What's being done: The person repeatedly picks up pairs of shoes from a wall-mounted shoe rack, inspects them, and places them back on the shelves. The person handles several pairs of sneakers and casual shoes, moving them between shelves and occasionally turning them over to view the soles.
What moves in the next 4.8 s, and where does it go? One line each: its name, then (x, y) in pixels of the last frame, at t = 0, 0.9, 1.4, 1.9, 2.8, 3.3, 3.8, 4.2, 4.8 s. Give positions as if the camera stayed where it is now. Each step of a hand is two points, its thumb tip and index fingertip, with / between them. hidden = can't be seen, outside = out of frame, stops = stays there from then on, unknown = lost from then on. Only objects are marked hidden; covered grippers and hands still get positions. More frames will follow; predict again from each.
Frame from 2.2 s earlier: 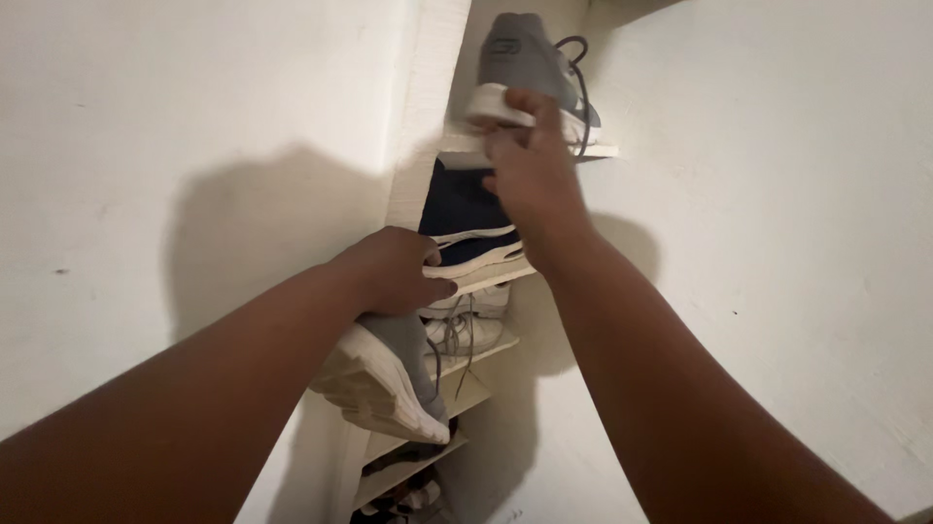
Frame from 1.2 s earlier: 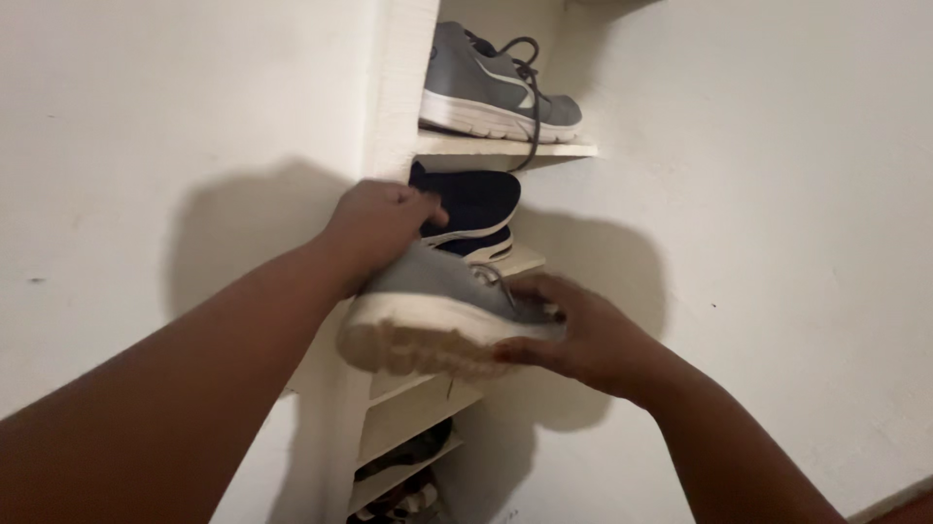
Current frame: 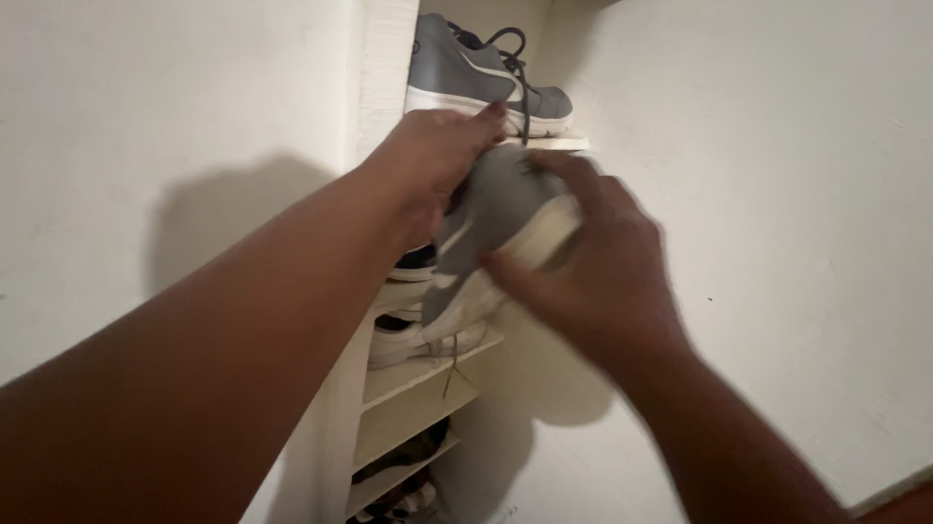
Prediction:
gray running sneaker: (496, 236) (569, 184) (598, 48) outside (487, 5) (525, 28) (492, 24) (532, 75) (532, 75)
navy slip-on shoe: (415, 256) (415, 256) (415, 256) (415, 256) (415, 256) (415, 256) (415, 256) (415, 256) (466, 196)
left hand: (500, 105)/(504, 144) (500, 143)/(483, 116) (527, 2)/(502, 43) (470, 95)/outside (464, 109)/(433, 60) (464, 105)/(453, 30) (459, 112)/(441, 47) (452, 113)/(471, 42) (454, 165)/(477, 124)
right hand: (482, 271)/(535, 164) (636, 212)/(711, 100) (595, 111)/(613, 43) outside (497, 43)/outside (561, 71)/(582, 33) (509, 39)/(512, 9) (527, 185)/(528, 181) (429, 247)/(435, 201)

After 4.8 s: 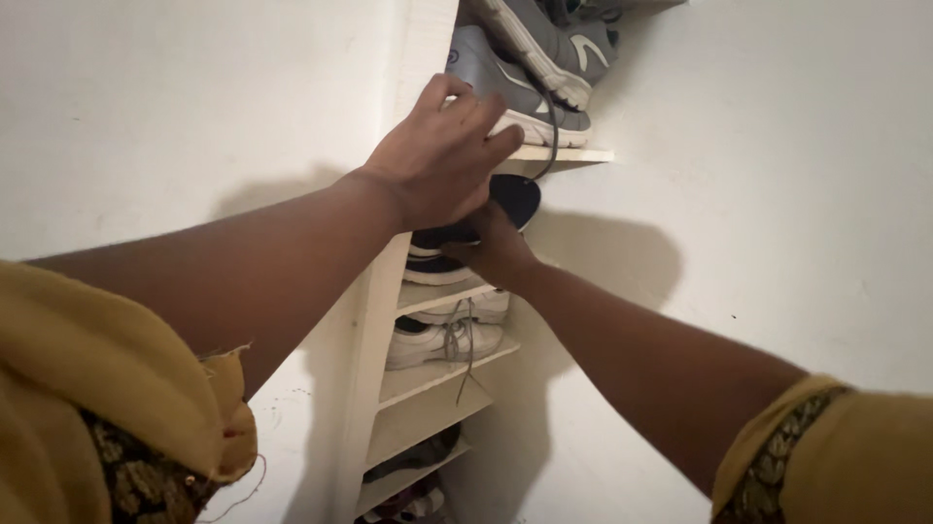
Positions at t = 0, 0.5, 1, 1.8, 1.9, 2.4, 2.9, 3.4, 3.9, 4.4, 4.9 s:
navy slip-on shoe: (493, 207) (478, 260) (415, 364) (408, 376) (412, 385) (395, 515) outside outside outside outside outside
navy slip-on shoe: (434, 268) (449, 259) (465, 249) (475, 280) (493, 297) (528, 444) (492, 481) (504, 483) (500, 478) (492, 486) (495, 440)
white lace-up shoe: (472, 309) (472, 309) (472, 309) (472, 309) (472, 309) (472, 309) (472, 309) (469, 326) (474, 341) (491, 337) (527, 254)
left hand: (482, 176)/(506, 137) (461, 318)/(501, 211) (489, 338)/(469, 290) (465, 331)/(457, 255) (461, 335)/(457, 268) (456, 438)/(443, 409) (416, 485)/(397, 453) (429, 490)/(405, 454) (434, 484)/(406, 442) (425, 493)/(400, 453) (444, 458)/(409, 422)
right hand: (451, 255)/(459, 210) (499, 270)/(523, 253) (477, 244)/(478, 230) (478, 308)/(501, 295) (481, 314)/(504, 305) (508, 388)/(502, 394) (448, 353)/(428, 338) (453, 373)/(434, 339) (470, 369)/(486, 339) (513, 323)/(512, 348) (534, 261)/(524, 272)

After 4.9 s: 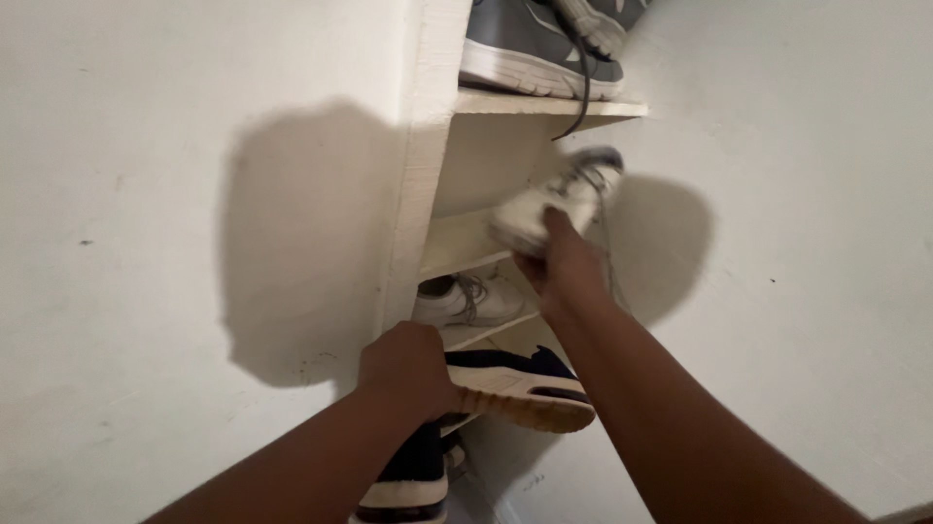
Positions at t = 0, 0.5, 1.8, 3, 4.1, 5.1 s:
navy slip-on shoe: (405, 475) (408, 471) (414, 499) (437, 492) (398, 501) (482, 433)
navy slip-on shoe: (513, 390) (509, 403) (504, 435) (519, 416) (479, 313) (423, 318)
white lace-up shoe: (557, 201) (511, 192) (498, 220) stops
white lace-up shoe: (469, 301) (469, 301) (495, 319) (498, 167) stops
left hand: (464, 406)/(427, 372) (447, 415)/(422, 379) (451, 450)/(426, 416) (471, 431)/(439, 398) (459, 420)/(405, 405) (510, 395)/(519, 397)
right hand: (555, 212)/(542, 224) (475, 186)/(474, 224) (527, 350)/(532, 345) (535, 248)/(547, 260) (498, 298)/(485, 315) (525, 355)/(519, 416)

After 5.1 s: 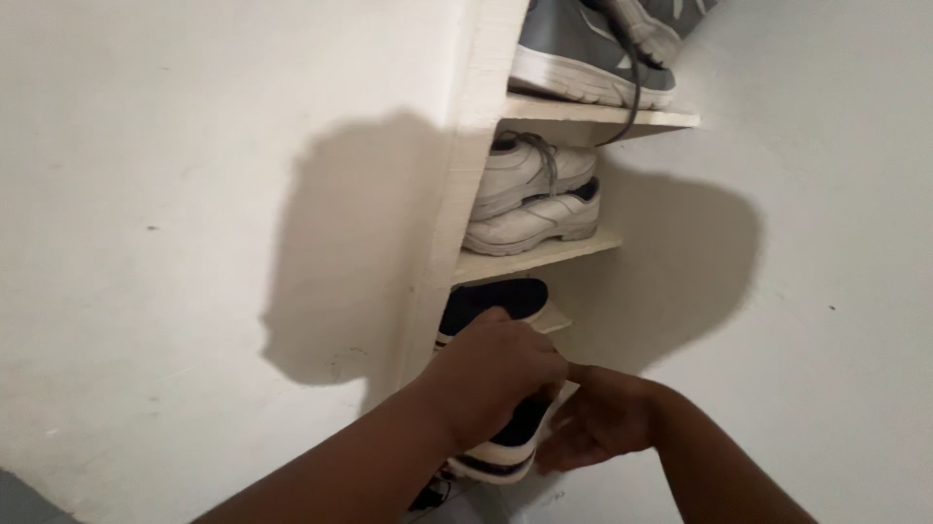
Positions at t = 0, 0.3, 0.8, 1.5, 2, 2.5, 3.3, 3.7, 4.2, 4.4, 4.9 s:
navy slip-on shoe: (507, 429) (529, 364) (515, 294) (525, 330) (521, 298) (504, 293) (535, 272) (526, 285) (550, 279) (577, 279) (585, 287)
white lace-up shoe: (534, 223) (534, 223) (534, 223) (534, 223) (534, 223) (534, 223) (534, 223) (534, 223) (534, 223) (534, 223) (578, 211)
white lace-up shoe: (531, 172) (531, 172) (531, 172) (531, 172) (531, 172) (531, 172) (531, 172) (531, 172) (531, 172) (531, 172) (575, 159)
left hand: (537, 395)/(547, 397) (543, 361)/(563, 341) (511, 178)/(516, 142) (494, 178)/(509, 125) (498, 178)/(502, 136) (503, 176)/(503, 135) (473, 341)/(492, 315) (440, 354)/(452, 323) (476, 348)/(487, 311) (519, 330)/(522, 302) (531, 203)/(551, 135)
right hand: (552, 354)/(542, 414) (556, 338)/(533, 353) (531, 285)/(518, 296) (538, 311)/(528, 301) (538, 269)/(536, 252) (525, 259)/(529, 242) (510, 279)/(506, 270) (500, 293)/(488, 289) (568, 250)/(567, 238) (582, 213)/(599, 180) (570, 218)/(578, 183)

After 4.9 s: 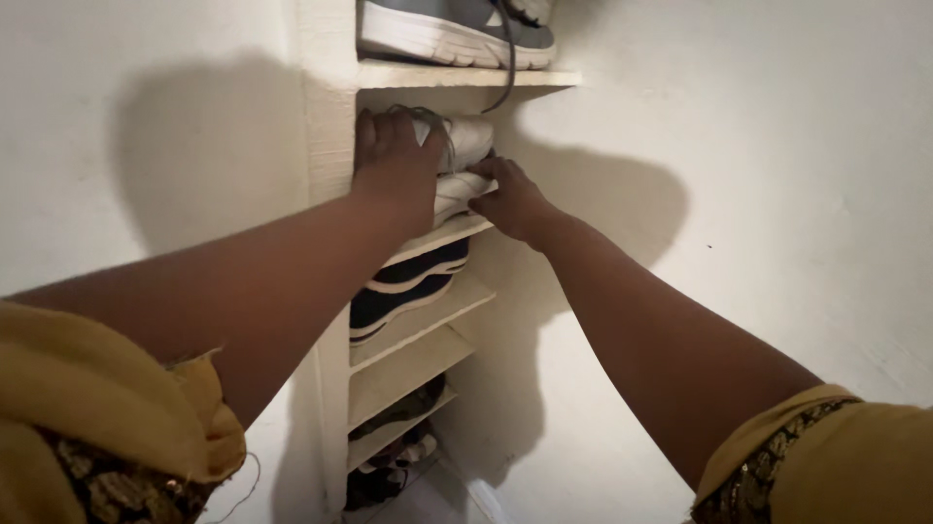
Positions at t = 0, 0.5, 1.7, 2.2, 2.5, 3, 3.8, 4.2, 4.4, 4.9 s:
gray running sneaker: (455, 33) (455, 33) (455, 33) (455, 33) (455, 33) (455, 33) (511, 36) (478, 174) (451, 158) (423, 151)
gray running sneaker: (531, 10) (531, 10) outside outside (512, 112) (443, 179) (414, 197) stops
white lace-up shoe: (459, 195) (496, 200) (525, 249) (488, 341) (489, 415) (508, 416) (519, 418) (512, 431) (516, 433) (513, 414)
white lace-up shoe: (440, 143) (421, 160) (459, 175) (453, 215) (479, 297) (480, 296) (472, 310) (472, 330) (473, 333) (464, 317)
left hand: (426, 194)/(434, 124) (475, 209)/(491, 178) (484, 245)/(482, 212) (461, 280)/(479, 270) (466, 354)/(487, 343) (472, 363)/(488, 349) (481, 381)/(498, 354) (476, 404)/(493, 379) (477, 396)/(489, 373) (478, 383)/(484, 357)
right hand: (473, 205)/(477, 171) (508, 196)/(522, 170) outside (569, 39)/outside (524, 162)/(555, 123) (429, 194)/(437, 177) (493, 107)/(548, 18) (463, 247)/(485, 188) (417, 224)/(435, 167) (390, 195)/(388, 125)

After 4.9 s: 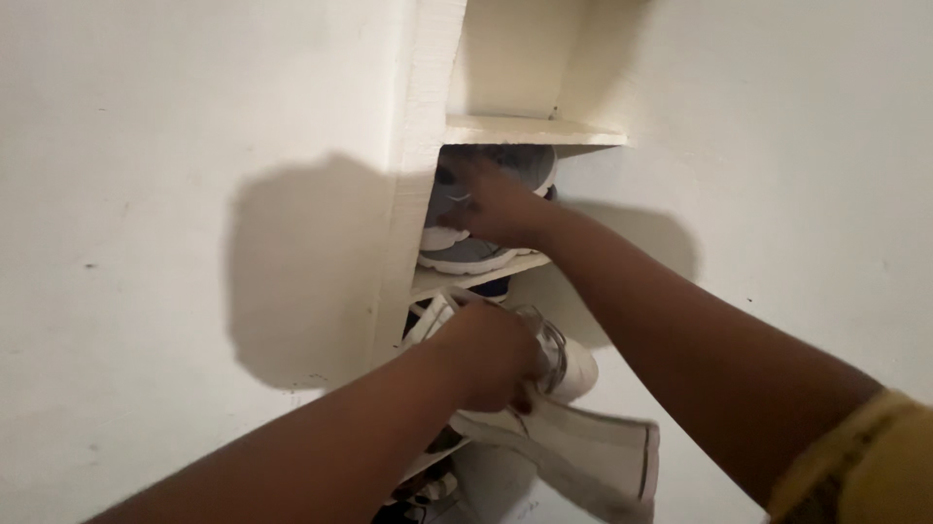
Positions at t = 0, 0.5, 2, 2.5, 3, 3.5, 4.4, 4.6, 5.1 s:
navy slip-on shoe: (455, 299) (455, 299) (455, 299) (455, 299) (455, 299) (455, 299) (481, 317) (507, 337) (524, 360)
white lace-up shoe: (566, 448) (580, 286) (522, 76) (554, 116) stops
white lace-up shoe: (522, 349) (463, 338) (465, 327) (739, 30) outside (605, 81) stops
left hand: (522, 413)/(526, 386) (556, 295)/(527, 282) (526, 284)/(507, 281) (651, 76)/(688, 57) unknown
right hand: (442, 224)/(442, 158) (632, 232)/(655, 228) (499, 110)/(518, 98) outside outside (586, 184)/(576, 192) (480, 306)/(472, 318) (512, 364)/(503, 372) (493, 405)/(474, 406)

